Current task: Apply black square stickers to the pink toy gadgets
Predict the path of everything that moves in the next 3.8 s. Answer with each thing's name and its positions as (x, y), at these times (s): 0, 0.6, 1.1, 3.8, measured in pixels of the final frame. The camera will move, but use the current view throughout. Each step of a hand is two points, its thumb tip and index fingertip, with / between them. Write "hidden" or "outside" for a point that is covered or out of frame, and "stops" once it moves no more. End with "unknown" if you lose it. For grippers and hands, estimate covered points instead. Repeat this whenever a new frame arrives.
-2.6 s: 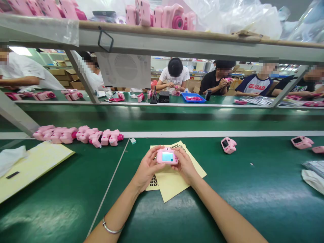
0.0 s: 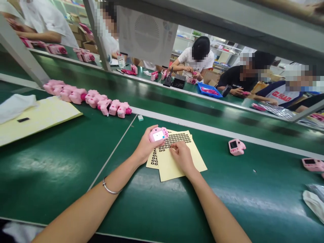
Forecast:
pink toy camera: (158, 135) (157, 137) (161, 141) hidden
left hand: (166, 139)/(159, 127) (167, 144)/(161, 128) (171, 147)/(167, 131) unknown
right hand: (172, 148)/(171, 147) (171, 146)/(171, 148) (179, 140)/(178, 142) unknown

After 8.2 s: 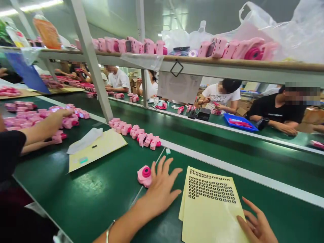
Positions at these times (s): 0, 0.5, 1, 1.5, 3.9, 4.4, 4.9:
pink toy camera: (145, 175) (177, 175) (196, 208) (209, 204) hidden hidden (206, 206)
yellow sheet of black stickers: (213, 208) (226, 216) stops
left hand: (174, 192)/(182, 174) (176, 159)/(182, 166) (194, 169)/(206, 197) (193, 170)/(205, 186) unknown
right hand: (241, 211)/(244, 200) (230, 205)/(232, 194) (208, 204)/(203, 189) (214, 194)/(214, 192) unknown

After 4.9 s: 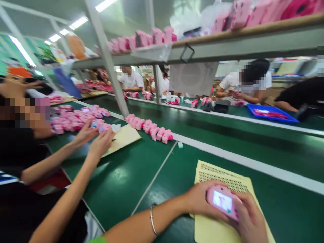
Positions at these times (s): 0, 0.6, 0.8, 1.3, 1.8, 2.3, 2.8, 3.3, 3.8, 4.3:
pink toy camera: (223, 202) (214, 175) (215, 176) (214, 175) (221, 187) (220, 189) (223, 188) (217, 186) stops
left hand: (232, 234)/(228, 190) (220, 187)/(213, 163) (220, 187)/(215, 164) (219, 186)/(215, 164) (227, 198)/(228, 177) (226, 198)/(230, 178) (231, 201)/(230, 179) (220, 180)/(224, 176) stops

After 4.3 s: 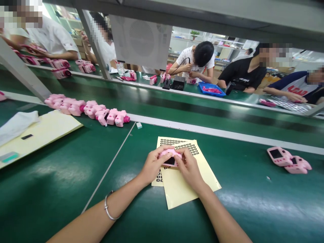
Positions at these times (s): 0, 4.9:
yellow sheet of black stickers: (188, 175) (184, 160)
yellow sheet of black stickers: (172, 160) (174, 143)
right hand: (176, 156)/(175, 155) (198, 142)/(203, 134)

